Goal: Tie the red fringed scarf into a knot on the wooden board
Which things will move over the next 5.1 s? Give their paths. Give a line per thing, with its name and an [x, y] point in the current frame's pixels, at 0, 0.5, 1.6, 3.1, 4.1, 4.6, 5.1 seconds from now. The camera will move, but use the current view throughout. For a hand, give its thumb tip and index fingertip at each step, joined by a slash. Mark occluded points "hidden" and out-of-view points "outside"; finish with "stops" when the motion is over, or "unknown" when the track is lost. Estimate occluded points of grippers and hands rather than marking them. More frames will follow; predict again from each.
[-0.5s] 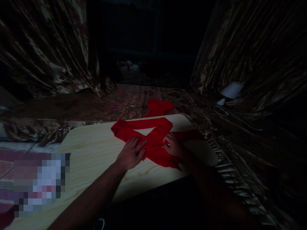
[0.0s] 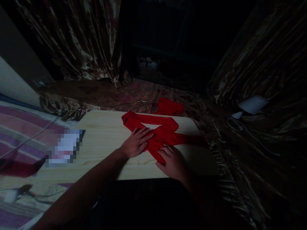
left hand: [147, 143]/[153, 135] [144, 151]/[146, 142] [143, 147]/[142, 146] [143, 152]/[147, 145] [156, 144]/[151, 142] [158, 145]/[155, 145] [153, 129]/[151, 132]
right hand: [159, 160]/[158, 154] [150, 154]/[152, 151] [148, 152]/[146, 150] [169, 151]/[163, 142] [162, 149]/[161, 148] [159, 147]/[160, 146] [177, 145]/[177, 144]

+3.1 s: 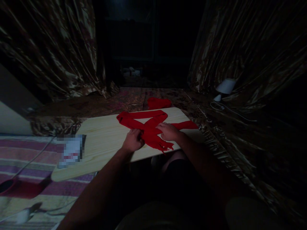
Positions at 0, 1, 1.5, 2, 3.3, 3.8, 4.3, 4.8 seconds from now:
red fringed scarf: [150, 128] [151, 127] [152, 125] [149, 123] [144, 123] [145, 122] [144, 122] [145, 125]
left hand: [141, 140]/[143, 134] [150, 131]/[147, 131] [152, 131]/[150, 133] [145, 119]/[144, 123] unknown
right hand: [162, 134]/[156, 129] [156, 134]/[156, 134] [154, 133]/[154, 133] [168, 129]/[168, 128] [160, 144]/[159, 142] [151, 145]/[145, 144] [141, 134]/[140, 130] [155, 119]/[144, 124]

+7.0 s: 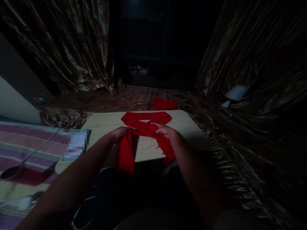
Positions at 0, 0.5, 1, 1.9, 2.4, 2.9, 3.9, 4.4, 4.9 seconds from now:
red fringed scarf: [146, 129] [145, 130] [140, 130] [139, 132] [138, 133] [138, 128] [152, 129] stops
right hand: [156, 134]/[150, 123] [153, 129]/[152, 123] [143, 135]/[140, 129] stops

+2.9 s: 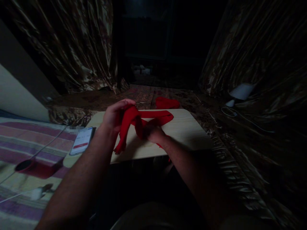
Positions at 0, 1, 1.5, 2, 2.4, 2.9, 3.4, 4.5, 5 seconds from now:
red fringed scarf: [140, 125] [154, 127] stops
left hand: [128, 103]/[133, 103] [140, 123]/[142, 121] [147, 128]/[145, 128] [148, 129]/[147, 129] [149, 125]/[146, 130] [148, 124]/[146, 130] [148, 126]/[146, 131] [142, 126]/[140, 127] [152, 128]/[149, 125]

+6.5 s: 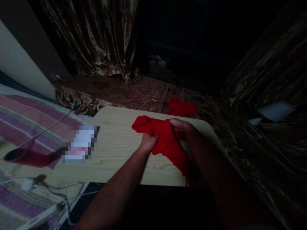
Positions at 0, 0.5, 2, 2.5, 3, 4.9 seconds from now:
red fringed scarf: [164, 135] [165, 137] [166, 133] [167, 138] [168, 142] [168, 145]
left hand: [161, 135]/[158, 127] [157, 134]/[155, 136] [162, 144]/[161, 137] [168, 165]/[168, 164] [171, 182]/[170, 182] [169, 148]/[167, 135]

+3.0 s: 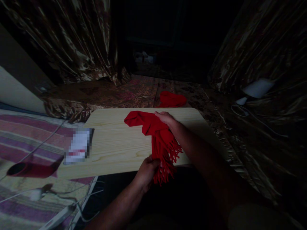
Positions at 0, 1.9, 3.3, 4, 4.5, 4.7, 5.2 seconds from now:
red fringed scarf: [157, 130] [161, 134] [159, 137] stops
left hand: [164, 162]/[163, 162] [161, 137]/[159, 125] [137, 134]/[135, 128] [136, 133]/[134, 126] stops

